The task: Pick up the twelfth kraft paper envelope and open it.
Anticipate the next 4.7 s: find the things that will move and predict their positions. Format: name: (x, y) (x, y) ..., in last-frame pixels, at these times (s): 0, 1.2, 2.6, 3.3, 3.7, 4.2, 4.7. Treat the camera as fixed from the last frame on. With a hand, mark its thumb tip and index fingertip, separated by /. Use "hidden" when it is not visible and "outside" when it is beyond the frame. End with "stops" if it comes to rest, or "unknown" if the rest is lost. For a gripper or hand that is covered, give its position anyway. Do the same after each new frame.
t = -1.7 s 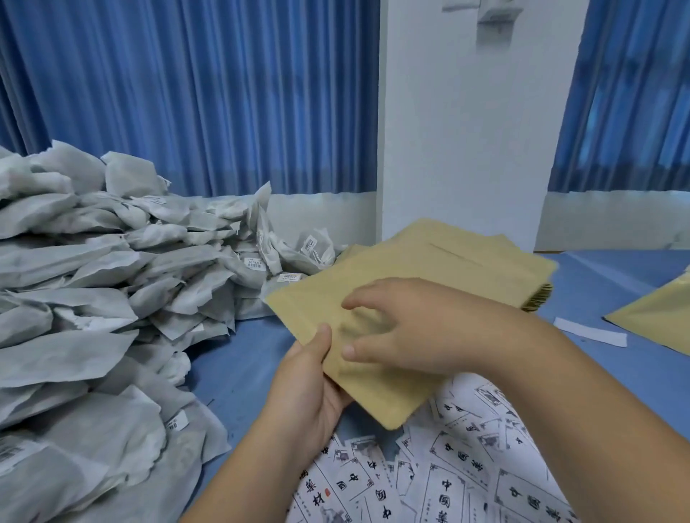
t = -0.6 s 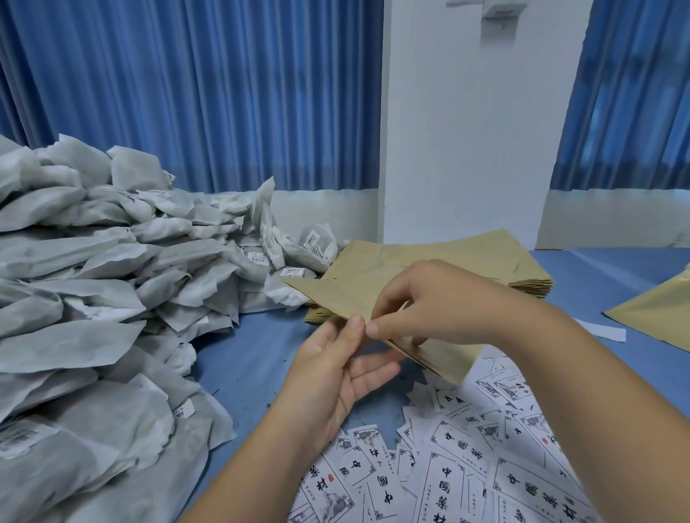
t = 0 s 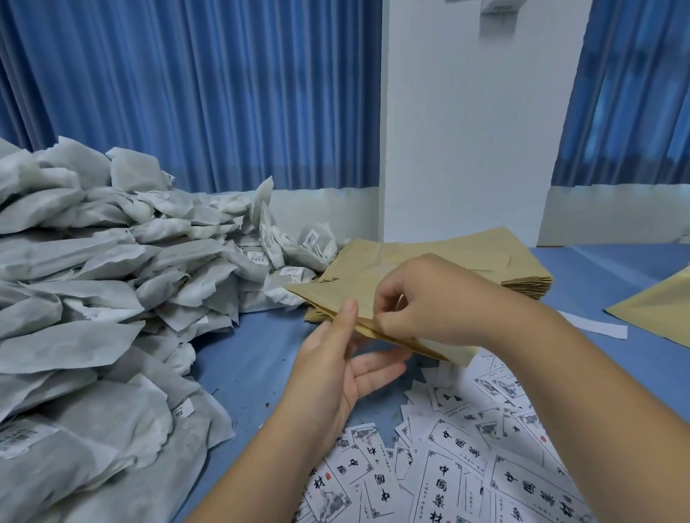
kraft paper envelope: (377, 305) (372, 288) (351, 289) (359, 303) stops
left hand: (361, 303)/(382, 307) (361, 338)/(364, 309) (343, 318)/(360, 312) (352, 325)/(375, 324) (361, 326)/(379, 328) (355, 314)/(372, 324) (358, 316)/(375, 323)
right hand: (379, 317)/(380, 328) (362, 323)/(385, 328) (348, 318)/(375, 325) (361, 316)/(401, 325) (369, 320)/(400, 329) (354, 317)/(391, 331) (343, 341)/(370, 353)

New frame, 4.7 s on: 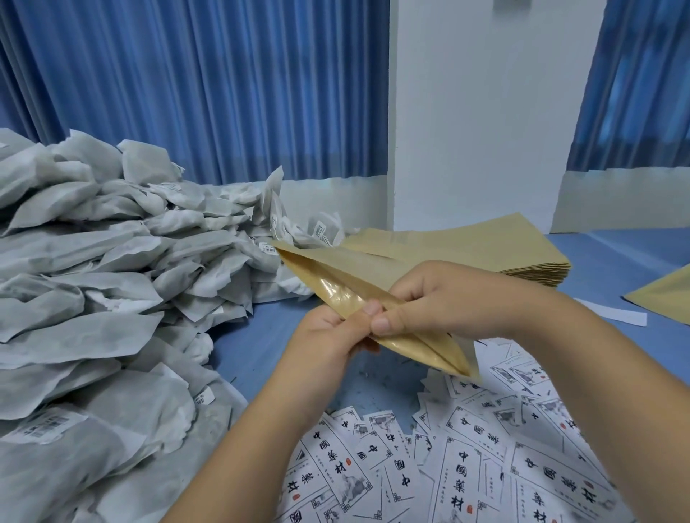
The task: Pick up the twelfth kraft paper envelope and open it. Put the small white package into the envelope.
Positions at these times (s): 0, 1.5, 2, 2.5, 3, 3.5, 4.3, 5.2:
kraft paper envelope: (377, 293) (388, 307) (397, 303) (401, 297) (400, 297) (405, 290) (417, 286) (441, 290)
small white sachet: (86, 336) (86, 336) (86, 336) (100, 306) (110, 323) (269, 341) (322, 363) (367, 304)
left hand: (377, 304)/(393, 312) (330, 328)/(313, 300) (208, 332)/(216, 296) (121, 321)/(117, 309) (145, 313)/(141, 301) (216, 365)/(251, 345) (308, 380)/(346, 333) (372, 289)/(360, 284)
right hand: (364, 329)/(389, 341) (382, 288)/(340, 275) (382, 295)/(330, 296) (381, 297)/(332, 302) (382, 298)/(335, 303) (393, 286)/(344, 284) (404, 278)/(363, 277) (397, 276)/(358, 272)

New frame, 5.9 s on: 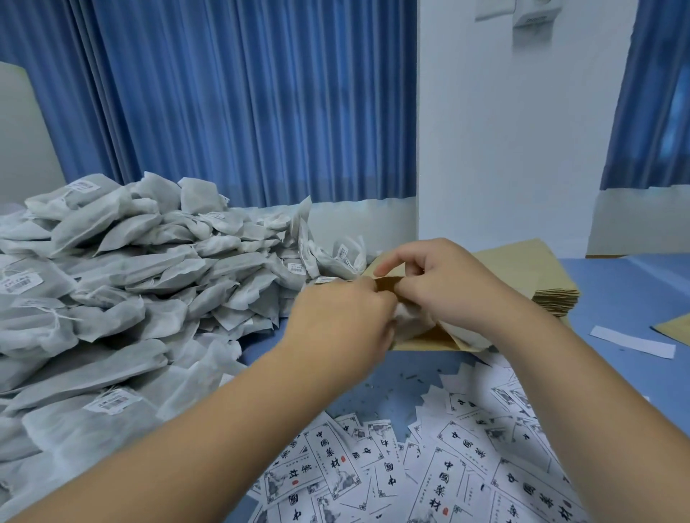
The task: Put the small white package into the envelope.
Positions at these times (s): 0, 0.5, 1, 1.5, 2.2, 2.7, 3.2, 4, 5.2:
kraft paper envelope: (437, 302) (427, 304) (424, 305) (421, 316) (421, 322) (425, 319) (427, 317) (434, 312) (439, 309)
small white sachet: (410, 319) (410, 321) (400, 326) (392, 339) (387, 345) (395, 343) (397, 340) (407, 337) hidden
small white sachet: (205, 377) (205, 377) (205, 377) (242, 374) (271, 418) (255, 410) (329, 391) (313, 366) (402, 350)
left hand: (394, 308)/(382, 308) (406, 317)/(399, 327) (388, 335)/(404, 326) (243, 370)/(259, 368) (252, 421)/(251, 403) (226, 412)/(243, 390) (320, 410)/(334, 368) (326, 381)/(295, 371) (366, 363)/(383, 347)
right hand: (405, 285)/(373, 278) (403, 282)/(376, 280) (412, 287)/(382, 287) (389, 306)/(372, 301) (386, 310)/(367, 308) (393, 307)/(371, 305) (399, 306)/(378, 303) (403, 304)/(379, 299) (417, 290)/(390, 295)

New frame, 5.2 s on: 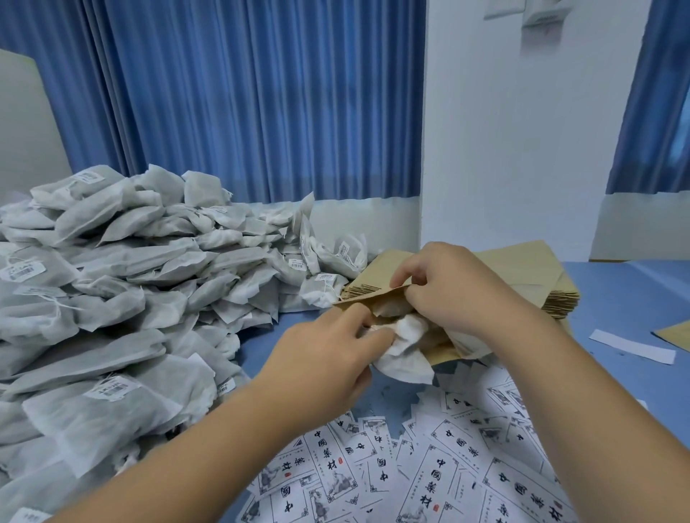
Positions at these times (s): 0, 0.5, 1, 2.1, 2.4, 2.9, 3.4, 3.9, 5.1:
kraft paper envelope: (437, 307) (438, 308) (435, 303) (439, 291) (427, 296) (423, 298) (440, 279) (444, 279) (462, 275)
small white sachet: (399, 347) (425, 327) (432, 333) (417, 286) (407, 302) (402, 305) (405, 294) (419, 301) hidden
left hand: (362, 359)/(380, 344) (402, 315)/(385, 313) (428, 329)/(415, 319) (405, 277)/(397, 229) (408, 299)/(407, 274) (409, 298)/(405, 299) (409, 290)/(408, 290) (415, 286)/(421, 284) (415, 274)/(426, 285)
right hand: (415, 288)/(388, 292) (423, 288)/(394, 291) (422, 286)/(389, 284) (432, 252)/(407, 252) (417, 266)/(400, 264) (403, 277)/(395, 266) (430, 329)/(404, 270) (425, 314)/(409, 265) (440, 307)/(421, 301)

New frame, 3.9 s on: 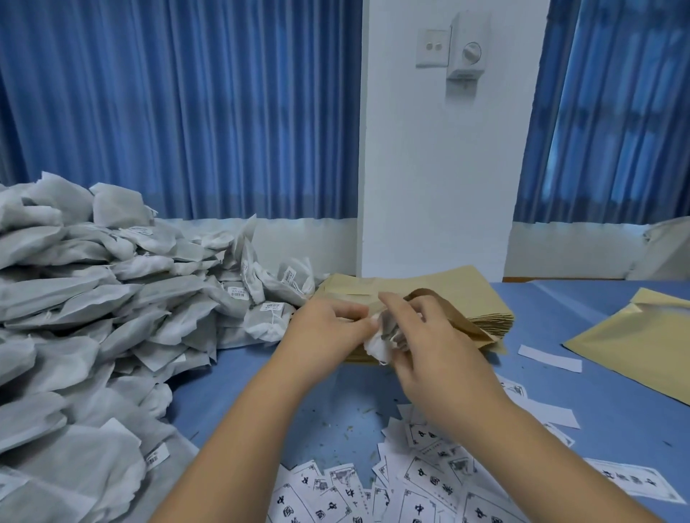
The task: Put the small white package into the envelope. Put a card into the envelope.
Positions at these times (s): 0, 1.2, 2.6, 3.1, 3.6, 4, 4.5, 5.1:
kraft paper envelope: (410, 311) (424, 306) (370, 315) (385, 314) (396, 306) (386, 309) (389, 318) (398, 328)
small white sachet: (386, 334) hidden (371, 318) (380, 316) hidden hidden hidden hidden
small white sachet: (185, 320) (185, 320) (191, 316) (286, 308) (377, 343) (397, 320) (396, 324) (404, 339)
left hand: (380, 319)/(389, 318) (382, 306)/(392, 318) (208, 343)/(203, 333) (284, 318)/(289, 316) (350, 331)/(368, 334) (392, 344)/(397, 348) (376, 308)/(359, 325) (355, 317)/(378, 329)
right hand: (392, 347)/(375, 297) (403, 338)/(383, 332) (406, 311)/(390, 303) (418, 299)/(402, 296) (421, 297)/(407, 296) (412, 291)/(398, 291) (406, 296)/(387, 293) (432, 324)/(435, 316)

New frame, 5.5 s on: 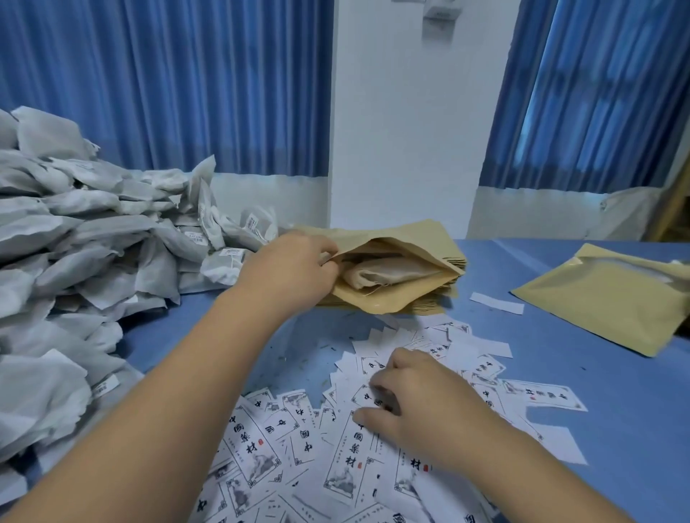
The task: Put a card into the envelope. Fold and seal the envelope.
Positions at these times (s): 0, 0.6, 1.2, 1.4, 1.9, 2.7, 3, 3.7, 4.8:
kraft paper envelope: (377, 264) (383, 266) (384, 255) (389, 249) (384, 251) (382, 255) (383, 257) (307, 387) (306, 372)
white printed card: (377, 397) (387, 376) (410, 271) (374, 280) hidden hidden hidden hidden hidden
left hand: (331, 259)/(343, 253) (331, 270)/(348, 265) (359, 237)/(355, 248) (365, 237)/(354, 254) (371, 230)/(367, 244) (337, 235)/(343, 256) (317, 227)/(348, 234) (248, 497)/(324, 408) (220, 459)/(220, 456)
right hand: (346, 405)/(392, 408) (382, 381)/(388, 389) (428, 274)/(424, 278) (396, 288)/(390, 288) (379, 282)/(379, 288) (437, 320)/(435, 293) (439, 326)/(424, 272) (384, 469)/(394, 472) (398, 422)/(383, 420)

